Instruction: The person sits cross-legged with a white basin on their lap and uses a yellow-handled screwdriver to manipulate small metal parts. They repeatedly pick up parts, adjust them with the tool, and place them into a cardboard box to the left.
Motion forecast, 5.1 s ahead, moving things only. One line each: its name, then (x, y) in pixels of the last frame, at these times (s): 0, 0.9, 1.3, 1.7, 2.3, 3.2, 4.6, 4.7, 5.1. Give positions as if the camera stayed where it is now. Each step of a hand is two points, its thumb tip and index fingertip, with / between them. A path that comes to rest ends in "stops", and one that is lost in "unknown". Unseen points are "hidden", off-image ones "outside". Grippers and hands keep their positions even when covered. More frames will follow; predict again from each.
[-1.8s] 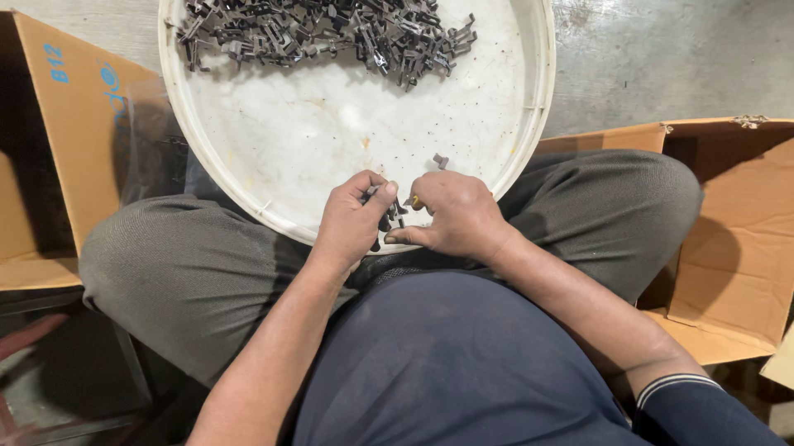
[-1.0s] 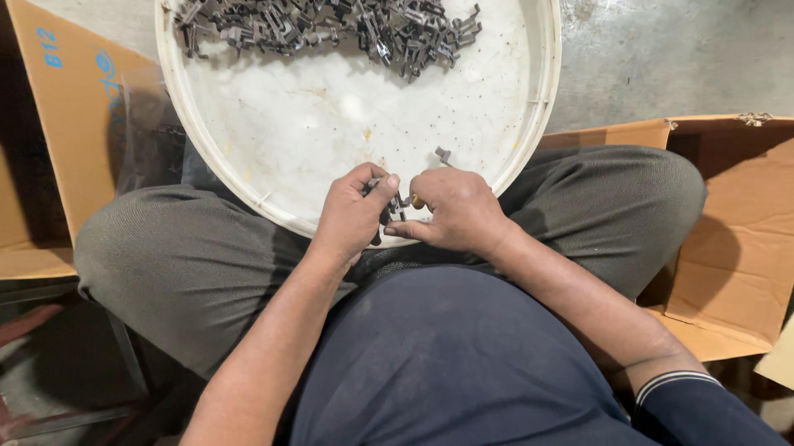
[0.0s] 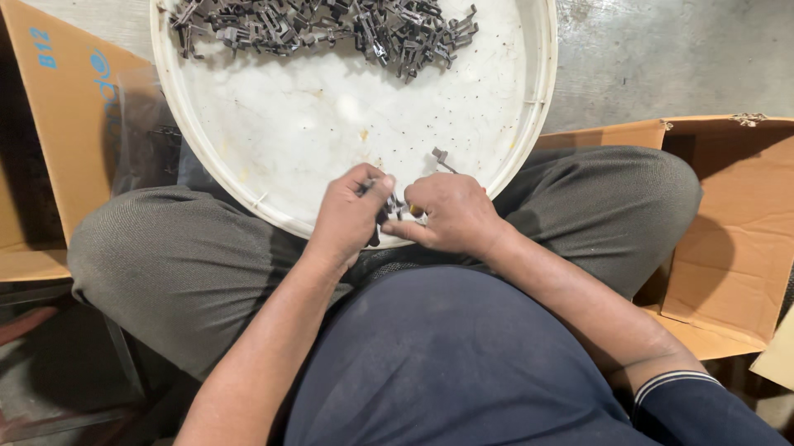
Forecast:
left hand: (391, 179)/(393, 191) (390, 177)/(389, 191) (388, 180)/(387, 193) (382, 177)/(382, 192) (393, 189)/(391, 200) (375, 169)/(377, 184) (383, 190)/(390, 195) stops
right hand: (387, 232)/(424, 215) (389, 231)/(421, 204) (389, 232)/(422, 204) (391, 233)/(413, 206) (397, 209)/(400, 212) (399, 205)/(388, 190) (392, 255)/(419, 210) (391, 256)/(425, 216) (389, 251)/(423, 217)

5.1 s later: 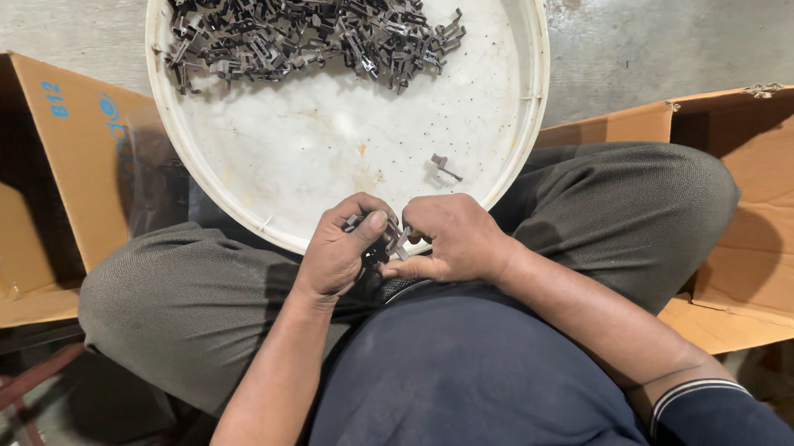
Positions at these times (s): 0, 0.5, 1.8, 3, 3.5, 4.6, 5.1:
yellow-handled tool: hidden (428, 222) (521, 202) (453, 221) hidden (451, 191) (492, 117)
bunch of small dark metal parts: (371, 248) (371, 244) (386, 235) (385, 232) (383, 233) (379, 223) (341, 217)
small dark metal clip: (396, 242) (395, 236) (415, 211) (404, 198) (404, 201) (416, 204) hidden
left hand: (379, 215)/(386, 218) (374, 213)/(383, 217) (400, 235)/(410, 220) (399, 220)/(408, 210) (400, 221)/(409, 212) (405, 220)/(407, 200) (336, 179)/(337, 174)
right hand: (390, 276)/(422, 236) (400, 266)/(410, 221) (406, 233)/(442, 217) (413, 220)/(424, 197) (409, 220)/(422, 211) (420, 211)/(419, 186) (453, 124)/(458, 110)

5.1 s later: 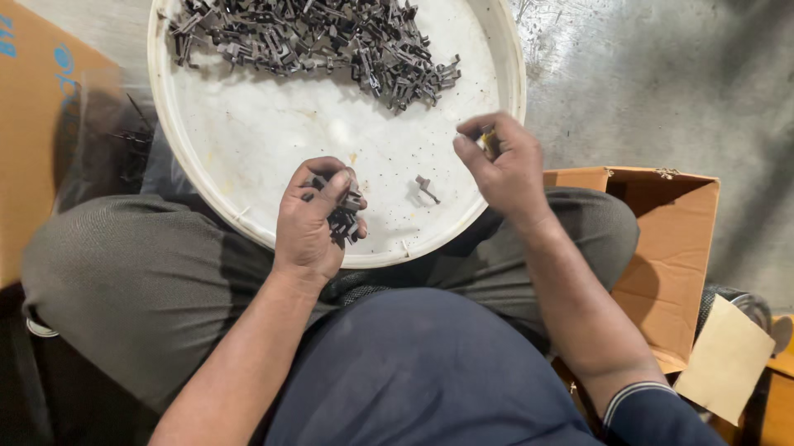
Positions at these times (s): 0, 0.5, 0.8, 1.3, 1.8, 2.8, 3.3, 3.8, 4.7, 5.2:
yellow-handled tool: (489, 141) (448, 185) (442, 221) (435, 211) (429, 202) (485, 214) (425, 199) (418, 215) (485, 210) (484, 212)
bunch of small dark metal parts: (341, 211) (353, 221) (362, 235) (367, 236) (363, 233) (364, 237) (363, 236) (359, 217) (362, 224) (363, 227)
small dark metal clip: (426, 188) (425, 177) (410, 190) (398, 207) (394, 213) (391, 216) (388, 207) (398, 219) (400, 226) (401, 227)
left hand: (344, 173)/(341, 169) (340, 187)/(349, 164) (374, 194)/(379, 196) (387, 200)/(390, 200) (382, 199)/(384, 204) (386, 193)/(383, 210) (381, 194)/(383, 199) (390, 220)/(388, 216) (394, 232)/(393, 228) (398, 236)/(394, 231)
right hand: (454, 141)/(459, 130) (427, 190)/(430, 188) (422, 209)/(419, 204) (419, 215)/(418, 207) (396, 232)/(417, 204) (390, 226)/(416, 222) (400, 214)/(403, 207) (394, 233)/(418, 221) (391, 242)/(426, 234) (392, 244)/(426, 234)

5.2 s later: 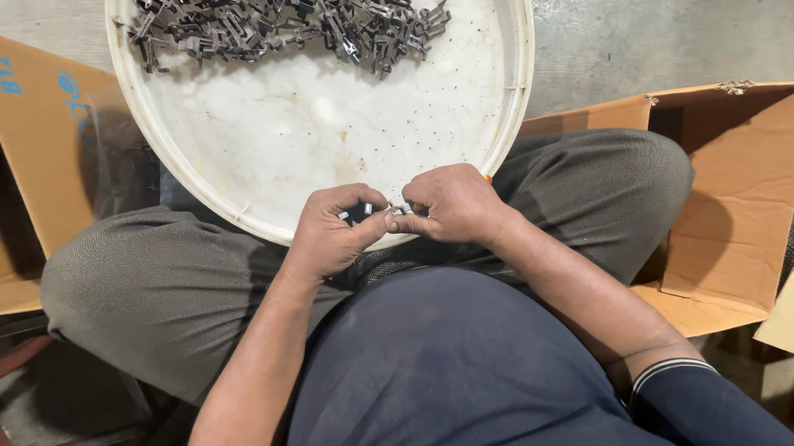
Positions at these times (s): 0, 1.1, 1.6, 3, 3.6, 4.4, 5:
bunch of small dark metal parts: (355, 214) (360, 226) (360, 229) stops
left hand: (392, 219)/(389, 215) (376, 192)/(378, 199) (375, 194)/(377, 201) (374, 193)/(376, 200) (375, 193)/(377, 201) (376, 192)/(377, 201) (370, 190)/(374, 198)
right hand: (389, 228)/(428, 211) (385, 206)/(420, 192) stops

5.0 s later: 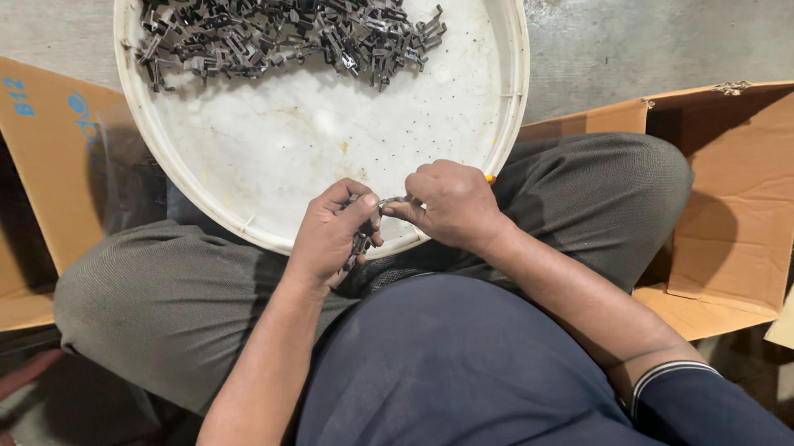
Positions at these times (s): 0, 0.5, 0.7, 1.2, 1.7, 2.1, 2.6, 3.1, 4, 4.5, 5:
yellow-handled tool: (489, 178) (488, 179) (487, 182) (488, 179) (438, 192) (436, 193) (425, 176) (417, 208) (411, 215) (411, 211) hidden
bunch of small dark metal parts: (360, 239) (360, 240) (358, 241) (358, 239) (373, 233) (370, 228) (362, 224) (372, 226) (372, 227) (371, 225) (374, 217)
small dark metal clip: (390, 202) (390, 203) (390, 202) (390, 202) (396, 192) (404, 210) (384, 201) (393, 216) (396, 222) (391, 217) (392, 216)
left hand: (371, 197)/(375, 205) (371, 195)/(375, 204) (370, 195)/(374, 205) (371, 196)/(373, 205) (374, 188)/(391, 199) (383, 186)/(383, 171) (365, 184)/(372, 193) (379, 194)/(383, 204) (384, 196)/(388, 206) (385, 193)/(388, 205) (373, 181)/(374, 186)
right hand: (386, 212)/(419, 201) (387, 213)/(419, 201) (386, 211)/(421, 204) (388, 211)/(422, 203) (414, 176)/(416, 173) (402, 193)/(395, 185) (406, 224)/(404, 178) (394, 249)/(421, 212) (394, 253)/(424, 218) (394, 250)/(422, 220) (376, 245)/(388, 214)

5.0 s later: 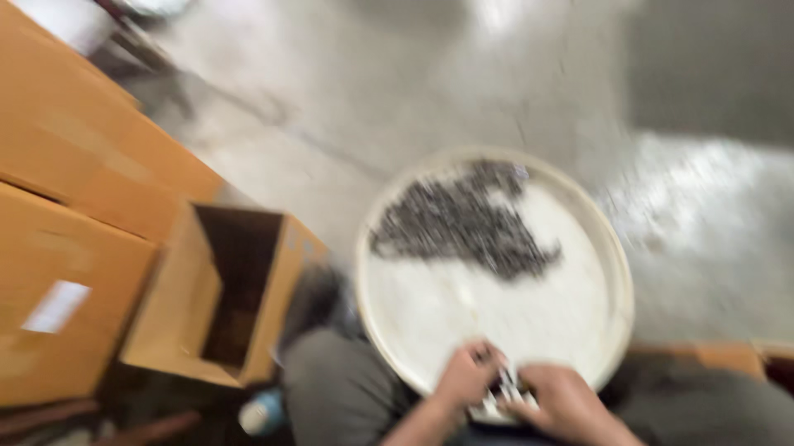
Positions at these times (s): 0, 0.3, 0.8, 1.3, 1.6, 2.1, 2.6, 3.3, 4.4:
yellow-handled tool: hidden hidden hidden (536, 372) (535, 371) (540, 370) (544, 368) hidden (563, 364)
bunch of small dark metal parts: (493, 378) (480, 342) (492, 354) (496, 366) (494, 366) (493, 369) (497, 368) (498, 380) (501, 384)
small dark metal clip: (509, 384) (509, 380) (509, 372) (510, 364) (508, 366) (513, 368) (521, 373) (521, 385) (529, 354)
left hand: (502, 347)/(500, 352) (489, 324)/(487, 324) (511, 347)/(509, 347) (516, 345)/(515, 343) (508, 347)/(510, 344) (513, 350)/(513, 347) (515, 356)/(515, 349) (518, 366)/(518, 360) (517, 365)/(524, 363)
right hand: (496, 398)/(511, 377) (485, 355)/(505, 349) (547, 384)/(537, 369) (532, 378)/(522, 355) (532, 379)/(524, 363) (541, 357)/(528, 347) (518, 404)/(531, 361) (512, 406)/(542, 390) (530, 367)/(555, 363)

